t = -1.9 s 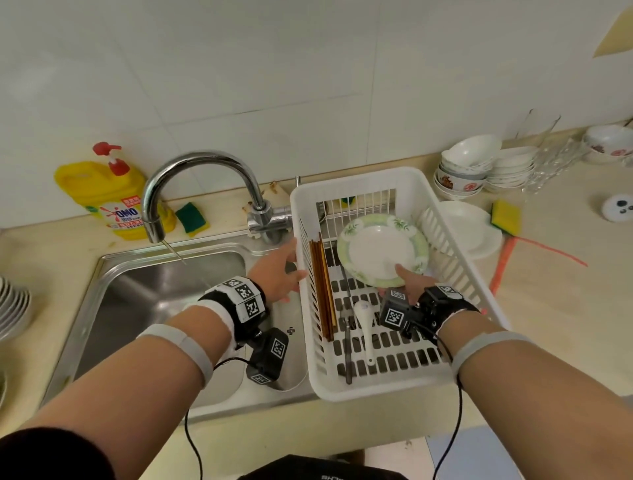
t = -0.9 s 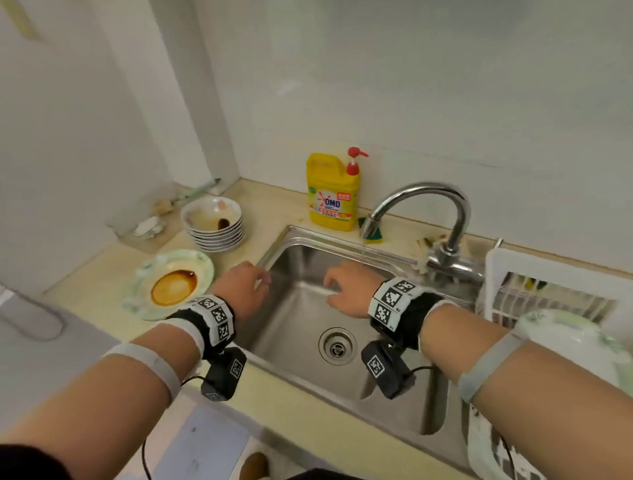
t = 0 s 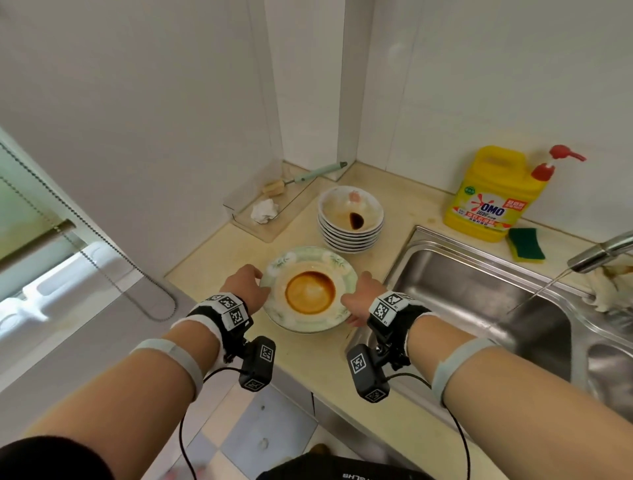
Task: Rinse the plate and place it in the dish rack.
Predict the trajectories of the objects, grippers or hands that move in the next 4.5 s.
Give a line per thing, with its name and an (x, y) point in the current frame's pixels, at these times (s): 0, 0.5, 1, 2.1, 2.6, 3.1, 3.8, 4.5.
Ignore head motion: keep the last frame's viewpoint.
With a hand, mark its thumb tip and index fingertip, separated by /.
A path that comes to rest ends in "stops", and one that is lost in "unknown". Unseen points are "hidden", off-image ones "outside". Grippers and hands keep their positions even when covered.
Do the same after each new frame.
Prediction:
sauce-stained plate with green floral rim: (309, 289) (392, 288) (533, 298) (518, 265) (510, 268) (507, 275) (515, 272) (515, 275)
left hand: (268, 287)/(259, 277) (340, 272)/(333, 265) (468, 307)/(461, 287) (460, 259)/(467, 249) (459, 256)/(466, 248) (460, 259)/(468, 249) (472, 254)/(478, 249) (477, 255)/(482, 251)
right hand: (347, 299)/(355, 288) (422, 299)/(418, 294) (548, 318)/(550, 308) (536, 296)/(532, 299) (526, 296)/(524, 299) (525, 301)/(520, 298) (523, 275)/(526, 306) (525, 275)/(527, 304)

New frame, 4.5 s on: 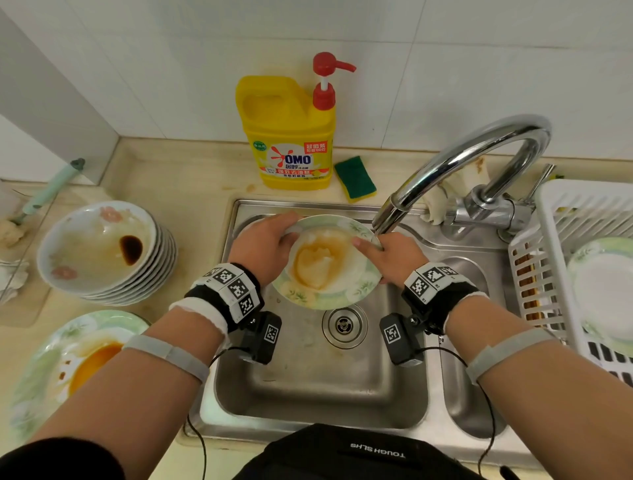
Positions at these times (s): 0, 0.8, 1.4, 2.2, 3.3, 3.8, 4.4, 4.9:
sauce-stained plate with green floral rim: (324, 261) (328, 262) (326, 249) (327, 252) (328, 254) (331, 258) stops
left hand: (294, 232)/(301, 222) (295, 265)/(292, 266) (287, 267)/(291, 259) (282, 251)/(290, 247) (283, 243)/(287, 245) (287, 242)/(290, 244) (292, 234)/(292, 237) (300, 228)/(302, 226)
right hand: (349, 237)/(365, 260) (361, 248)/(373, 267) (362, 239)/(363, 254) (363, 230)/(372, 261) (358, 244)/(362, 254) stops

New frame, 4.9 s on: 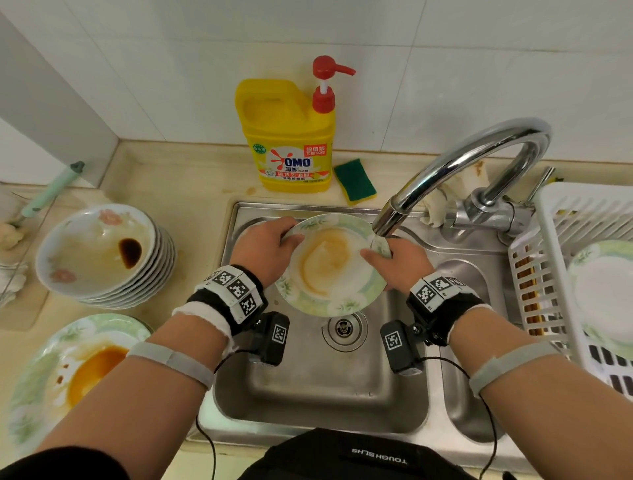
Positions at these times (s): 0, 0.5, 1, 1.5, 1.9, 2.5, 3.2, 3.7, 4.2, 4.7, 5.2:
left hand: (300, 231)/(302, 229) (297, 235)/(294, 243) (296, 264)/(297, 257) (296, 259)/(300, 258) (294, 257)/(297, 257) (294, 253)/(298, 255) (300, 246)/(301, 254) (299, 244)/(301, 253) (293, 251)/(299, 250) (294, 259)/(298, 255) (299, 257)/(301, 254)
right hand: (361, 249)/(371, 262) (359, 256)/(372, 273) (367, 253)/(368, 259) (366, 256)/(374, 258) (363, 248)/(374, 261) (365, 264)/(372, 267) (358, 247)/(371, 266) (358, 256)/(372, 271) (361, 255)/(368, 267) (366, 259)/(368, 262) (365, 264)/(372, 261)

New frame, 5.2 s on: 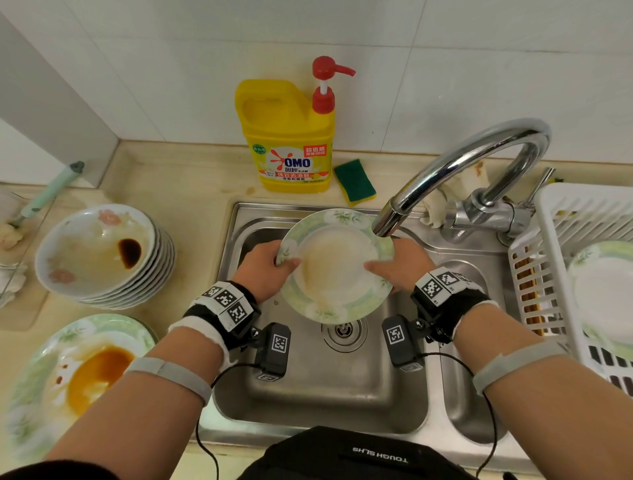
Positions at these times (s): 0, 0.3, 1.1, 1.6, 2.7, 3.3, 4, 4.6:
left hand: (298, 257)/(300, 255) (299, 256)/(302, 255) (302, 258)/(302, 252) (302, 280)/(303, 271) (302, 260)/(305, 258) (304, 266)/(303, 259) (298, 255)/(291, 252) (300, 263)/(294, 257)
right hand: (365, 264)/(372, 262) (362, 245)/(375, 259) (359, 251)/(371, 261) (366, 256)/(373, 266) (365, 256)/(378, 265) (367, 267)/(375, 267) stops

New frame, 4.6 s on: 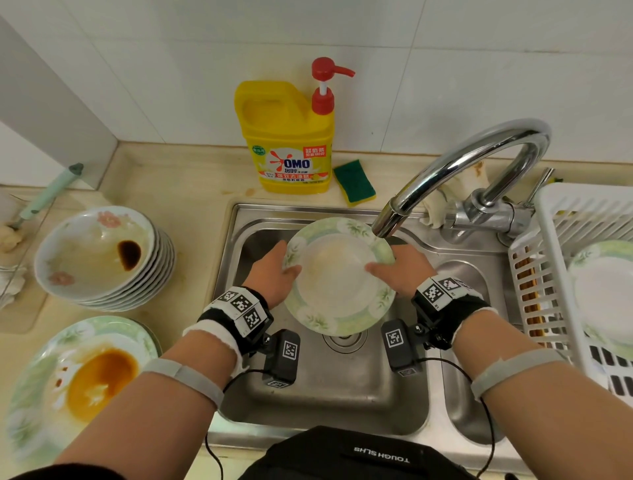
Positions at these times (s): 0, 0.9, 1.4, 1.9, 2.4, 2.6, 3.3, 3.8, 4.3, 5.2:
sauce-stained plate with green floral rim: (338, 276) (340, 273) (347, 274) (362, 270) (374, 268) (361, 264) (330, 258) (366, 261) (334, 246) (336, 277)
left hand: (299, 264)/(294, 258) (300, 263)/(302, 250) (307, 279)/(305, 272) (319, 273)/(321, 261) (337, 294)/(337, 289) (322, 286)/(322, 276) (285, 248)/(285, 247) (327, 288)/(320, 279) (287, 258)/(293, 251) (285, 279)/(290, 261)
right hand: (368, 264)/(372, 270) (364, 253)/(378, 271) (373, 252)/(386, 267) (397, 249)/(400, 261) (416, 233)/(416, 253) (405, 239)/(406, 260) (383, 260)/(372, 261) (412, 227)/(413, 248) (390, 243)/(377, 244) (378, 275)/(373, 259)

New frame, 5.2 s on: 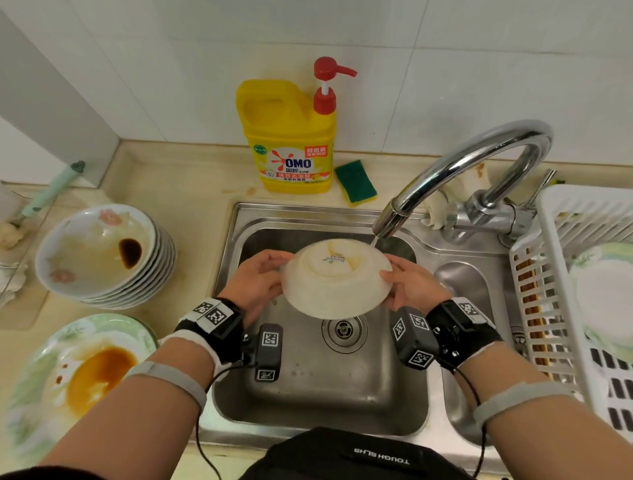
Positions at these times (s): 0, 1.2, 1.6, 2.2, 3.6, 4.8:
sauce-stained plate with green floral rim: (336, 277) (362, 264) (353, 263) (358, 264) (356, 273) (338, 275)
left hand: (285, 279)/(291, 260) (328, 267)/(324, 264) (315, 259)/(314, 258) (318, 259)/(317, 258) (324, 277)/(327, 261) (317, 250)/(320, 247)
right hand: (378, 275)/(373, 259) (362, 240)/(407, 224) (356, 276)/(391, 229) (382, 236)/(400, 224) (353, 250)/(393, 226) (360, 222)/(366, 241)

